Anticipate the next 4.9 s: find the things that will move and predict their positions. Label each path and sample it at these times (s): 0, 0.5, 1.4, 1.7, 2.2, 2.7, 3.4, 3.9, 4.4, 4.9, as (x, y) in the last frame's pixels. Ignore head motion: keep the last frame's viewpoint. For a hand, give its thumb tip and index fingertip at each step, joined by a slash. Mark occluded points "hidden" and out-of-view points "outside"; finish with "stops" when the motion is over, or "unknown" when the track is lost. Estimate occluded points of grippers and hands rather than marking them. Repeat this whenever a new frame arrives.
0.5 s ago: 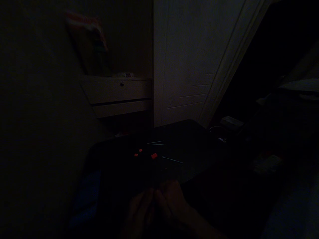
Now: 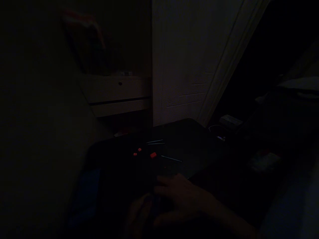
dark purple clay lump: (152, 198) hidden hidden (155, 198) (156, 195) (156, 190) (156, 189) (154, 187) (155, 187) (158, 187)
left hand: (158, 221)/(150, 203) (154, 204)/(152, 207) (154, 189)/(158, 192) (149, 190)/(154, 198) (151, 191)/(158, 187) (150, 197)/(156, 185) (156, 191)/(154, 182) (152, 189)/(152, 181) (153, 190)/(155, 184) (154, 188)/(155, 188)
right hand: (153, 228)/(155, 200) (148, 222)/(153, 218) (160, 205)/(163, 196) (151, 208)/(157, 199) (153, 205)/(156, 196) (157, 192)/(157, 194) (161, 184)/(160, 187) (157, 192)/(157, 189) (156, 194)/(157, 194) (161, 180)/(160, 184)

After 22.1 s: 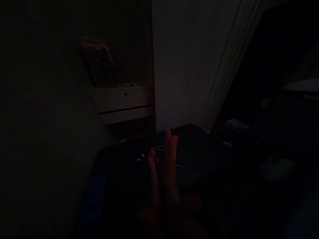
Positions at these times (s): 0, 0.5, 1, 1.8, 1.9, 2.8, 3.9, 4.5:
dark purple clay lump: hidden hidden hidden (148, 187) (150, 188) (148, 193) stops
thin metal sculpting tool: (176, 165) (176, 165) (176, 165) (176, 165) (176, 165) (153, 192) (150, 194) (151, 195)

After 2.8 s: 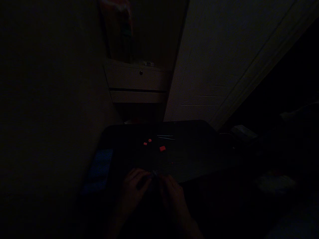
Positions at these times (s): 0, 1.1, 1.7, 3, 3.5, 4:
right hand: (163, 183)/(155, 178) (158, 186)/(151, 180) (158, 185)/(151, 185) (155, 187)/(149, 185) (155, 185)/(149, 183) (155, 184)/(149, 181)

